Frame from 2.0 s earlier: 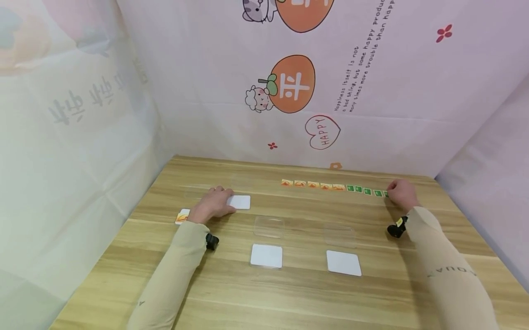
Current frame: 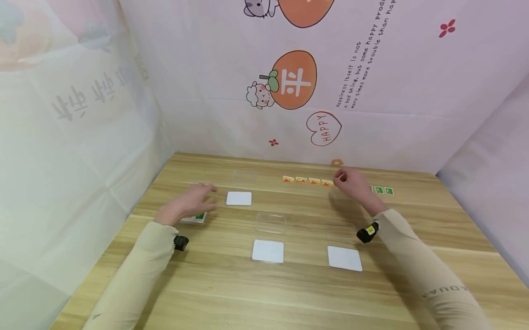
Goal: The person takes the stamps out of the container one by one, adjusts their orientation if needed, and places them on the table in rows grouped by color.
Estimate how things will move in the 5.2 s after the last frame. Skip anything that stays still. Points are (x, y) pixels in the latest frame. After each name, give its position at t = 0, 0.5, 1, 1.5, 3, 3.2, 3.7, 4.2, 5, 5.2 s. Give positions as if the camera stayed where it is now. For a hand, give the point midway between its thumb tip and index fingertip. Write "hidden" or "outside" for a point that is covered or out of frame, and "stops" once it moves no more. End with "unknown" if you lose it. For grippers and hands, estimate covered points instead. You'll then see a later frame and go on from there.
left hand: (222, 198) (215, 200) (204, 204) (200, 210) (195, 214) stops
right hand: (340, 179) (326, 181) (310, 187) (294, 190) (247, 202) (242, 203) (227, 205) (212, 207) (202, 211) (199, 212)

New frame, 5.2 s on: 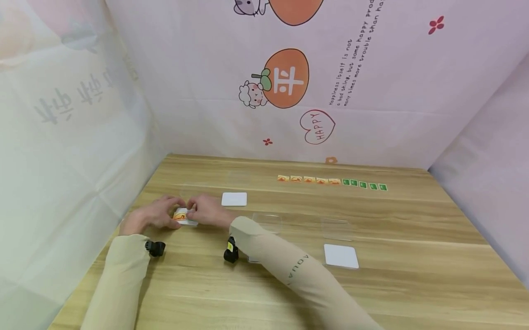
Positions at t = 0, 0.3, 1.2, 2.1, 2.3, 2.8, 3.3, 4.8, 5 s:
orange and yellow stamp: (179, 216) (179, 216) (179, 217) (179, 214) (181, 211) (186, 207) (196, 202) (232, 186) (237, 183)
right hand: (193, 213) (190, 215) (192, 217) (194, 213) (194, 211) (199, 206) (209, 201) (243, 184) (249, 182)

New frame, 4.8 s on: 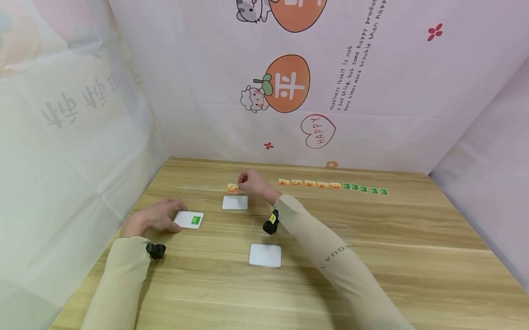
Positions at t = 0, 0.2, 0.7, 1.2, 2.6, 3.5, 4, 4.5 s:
orange and yellow stamp: (233, 189) (238, 186) (249, 182) (257, 181) (270, 181) (270, 181) hidden hidden
right hand: (244, 187) (250, 185) (260, 180) (268, 179) (282, 179) (281, 178) (271, 180) (260, 182)

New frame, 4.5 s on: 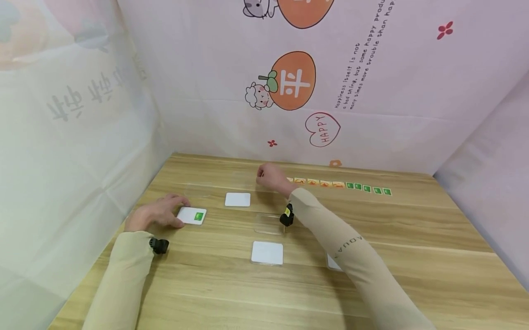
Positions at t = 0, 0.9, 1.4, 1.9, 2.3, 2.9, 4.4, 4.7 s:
right hand: (264, 180) (247, 186) (235, 194) (223, 201) (215, 207) (207, 215) stops

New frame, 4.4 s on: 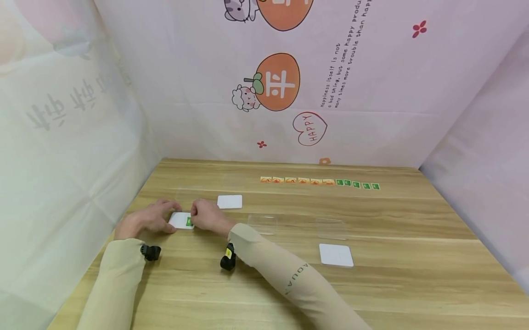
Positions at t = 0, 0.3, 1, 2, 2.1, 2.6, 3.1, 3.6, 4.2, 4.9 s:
green stamp: (190, 222) (190, 222) (194, 217) (214, 213) (216, 212) (231, 211) (242, 209) (254, 205) (268, 200) (288, 196)
right hand: (198, 219) (197, 219) (203, 216) (223, 210) (225, 210) (238, 208) (249, 206) (262, 202) (276, 198) (296, 194)

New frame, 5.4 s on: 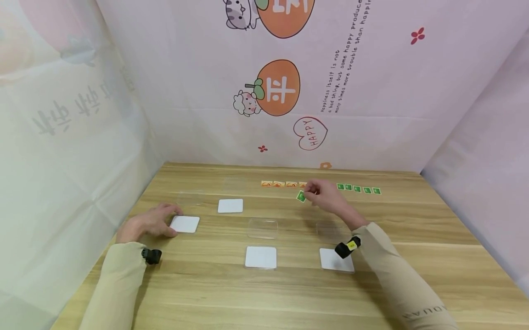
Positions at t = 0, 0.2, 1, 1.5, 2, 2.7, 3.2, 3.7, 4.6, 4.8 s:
green stamp: (302, 196) (309, 197) (328, 193) (338, 192) (348, 192) (362, 193) (372, 194) (379, 193) (387, 194) (387, 193)
right hand: (310, 194) (317, 193) (336, 187) (344, 186) (355, 187) (370, 189) (380, 191) (387, 191) (396, 192) (396, 190)

